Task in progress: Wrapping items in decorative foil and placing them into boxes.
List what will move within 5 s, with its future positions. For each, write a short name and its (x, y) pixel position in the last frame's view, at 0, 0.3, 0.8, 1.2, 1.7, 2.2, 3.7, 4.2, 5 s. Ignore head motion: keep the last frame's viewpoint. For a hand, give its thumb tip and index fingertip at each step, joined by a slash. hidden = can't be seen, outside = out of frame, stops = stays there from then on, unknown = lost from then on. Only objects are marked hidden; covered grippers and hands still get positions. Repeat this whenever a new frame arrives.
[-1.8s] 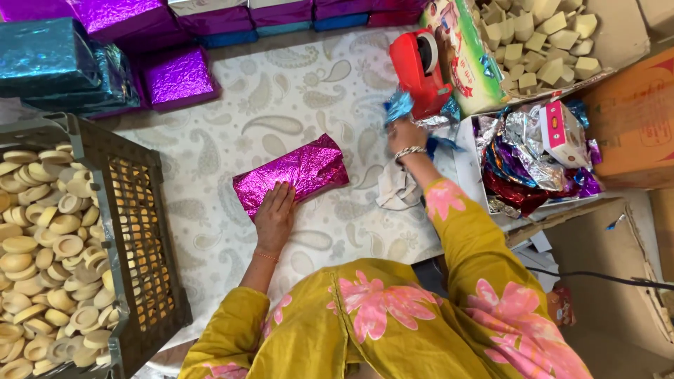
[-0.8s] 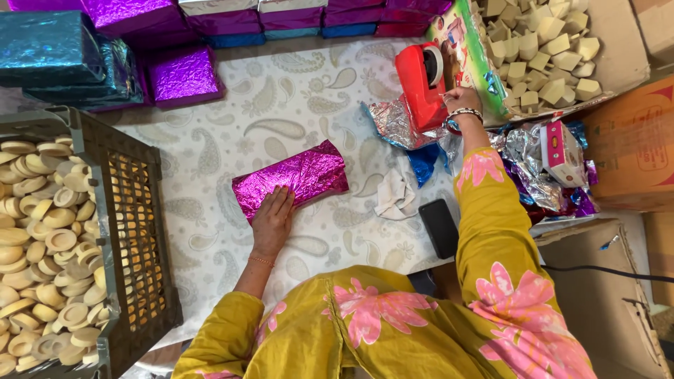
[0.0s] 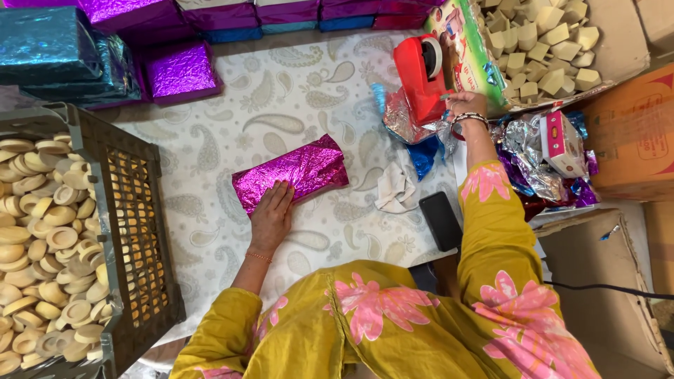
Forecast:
box wrapped in magenta foil: (291, 175) (291, 175) (288, 175) (287, 173) (288, 171) (289, 173) (295, 162) stops
right hand: (446, 99)/(447, 97) (443, 101)/(445, 103) (440, 104)/(442, 108) (390, 122)/(392, 118) (303, 177)/(308, 177) (310, 182)/(327, 184) (320, 183)/(310, 169) (421, 116)/(422, 108) (441, 93)/(443, 92)

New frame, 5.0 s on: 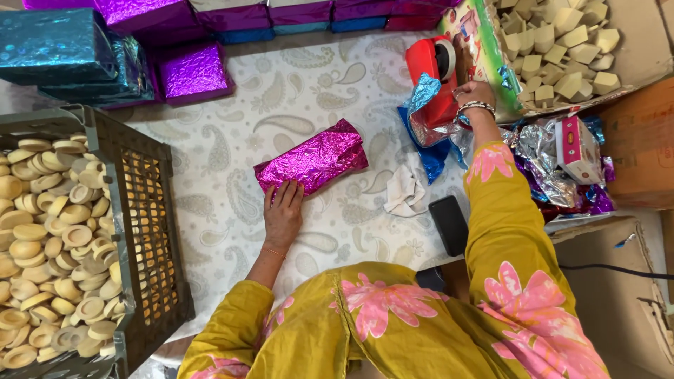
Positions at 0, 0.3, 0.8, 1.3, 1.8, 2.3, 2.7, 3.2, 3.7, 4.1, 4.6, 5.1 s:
left hand: (297, 200)/(300, 185) (305, 197)/(302, 184) (304, 193)/(301, 184) (310, 185)/(305, 182) (309, 184)/(321, 158) (313, 185)/(325, 159) (312, 184)/(325, 159) (313, 183)/(324, 160) (313, 182)/(325, 159) (311, 183)/(325, 159) (311, 187)/(306, 159) (295, 196)/(289, 179)
right hand: (454, 94)/(456, 93) (459, 85)/(460, 86) (458, 98)/(461, 97) (457, 103)/(459, 103) (459, 101)/(459, 101) (459, 114)/(461, 114) (374, 131)/(375, 126) (340, 155)/(341, 154) (342, 157)/(344, 155) (354, 158)/(360, 155) (336, 170)/(332, 161) (334, 170)/(330, 160)

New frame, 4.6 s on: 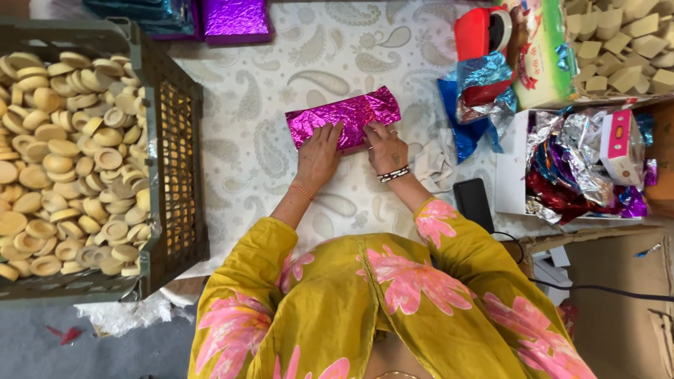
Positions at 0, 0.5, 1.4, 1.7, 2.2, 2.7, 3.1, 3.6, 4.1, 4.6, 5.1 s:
left hand: (339, 152)/(340, 122) (321, 159)/(318, 141) (321, 165)/(317, 144) (321, 164)/(318, 144) (321, 163)/(319, 142) (322, 164)/(319, 142) (322, 165)/(319, 143) (323, 164)/(319, 142) (322, 165)/(318, 143) (323, 164)/(319, 144) (331, 163)/(327, 142)
right hand: (368, 139)/(364, 128) (365, 138)/(362, 128) (512, 70)/(515, 68) (501, 71)/(504, 72) (510, 69)/(510, 69) (505, 80)/(510, 78) (503, 85)/(509, 84) (522, 80)/(509, 88) (504, 85)/(503, 89) (497, 93)/(496, 94) (384, 115)/(384, 115)

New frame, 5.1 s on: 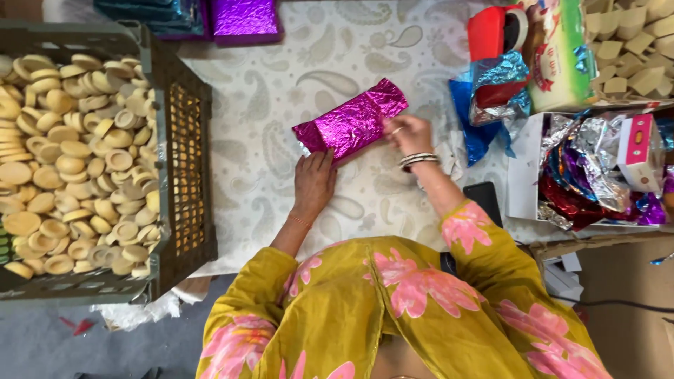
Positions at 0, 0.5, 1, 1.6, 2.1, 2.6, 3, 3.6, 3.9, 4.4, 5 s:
box wrapped in magenta foil: (350, 123) (349, 123) (349, 122) (346, 123) (349, 126) (350, 129) (352, 102) (357, 147) (356, 141) (359, 142) (374, 150)
left hand: (335, 171)/(331, 149) (334, 172)/(330, 151) (333, 174)/(330, 152) (336, 170)/(334, 153) (332, 131)/(320, 111) (337, 139)/(327, 122) (336, 129)/(325, 98) (336, 149)/(329, 128) (339, 159)/(332, 132) (341, 159)/(336, 126) (377, 174)/(373, 137)
right hand: (388, 123)/(388, 123) (337, 145)/(344, 145) (339, 149)/(350, 151) (359, 156)/(370, 163) (370, 145)/(367, 148) (370, 145)/(366, 143) (376, 126)/(379, 108) (376, 150)/(375, 121) (377, 158)/(375, 141) (369, 160)/(385, 117) (376, 163)/(383, 125)

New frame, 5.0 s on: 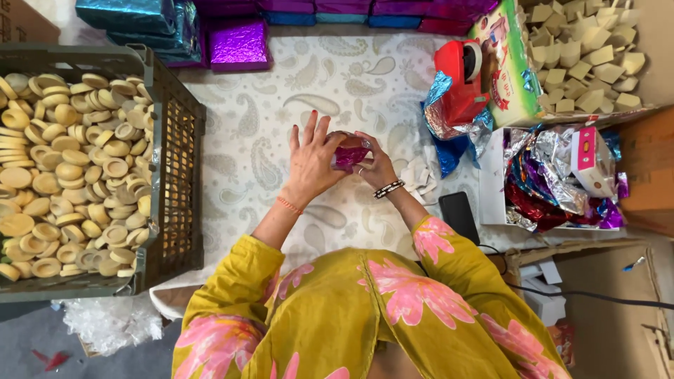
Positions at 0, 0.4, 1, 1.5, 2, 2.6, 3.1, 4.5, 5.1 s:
box wrapped in magenta foil: (348, 154) (342, 149) (331, 150) stops
left hand: (349, 174)/(345, 139) (344, 166)/(341, 160) (305, 153)/(291, 139) (288, 127)/(282, 114) (314, 159)/(298, 132) (273, 134)/(269, 120) (306, 170)/(301, 155) (318, 154)/(315, 141) (313, 159)/(320, 157)
right hand: (351, 169)/(356, 132) (348, 168)/(351, 133) (345, 168)/(347, 131) (346, 168)/(348, 132) (345, 167)/(350, 134) (344, 165)/(350, 133) (345, 164)/(351, 140) (336, 150)/(354, 125) (347, 151)/(341, 150)

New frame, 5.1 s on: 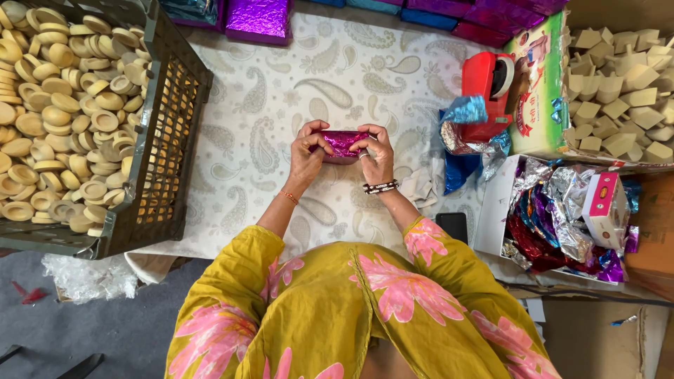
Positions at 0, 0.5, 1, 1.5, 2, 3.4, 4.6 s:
left hand: (323, 152)/(331, 151) (329, 153)/(324, 145) (330, 142)/(330, 134) (329, 144)/(330, 139) (333, 143)/(328, 138) (327, 151)/(331, 139) (328, 150)/(340, 130)
right hand: (359, 150)/(354, 148) (352, 152)/(356, 146) (355, 144)/(357, 137) (349, 149)/(351, 135) (356, 148)/(347, 136) (365, 142)/(366, 126) (370, 155)/(360, 142)

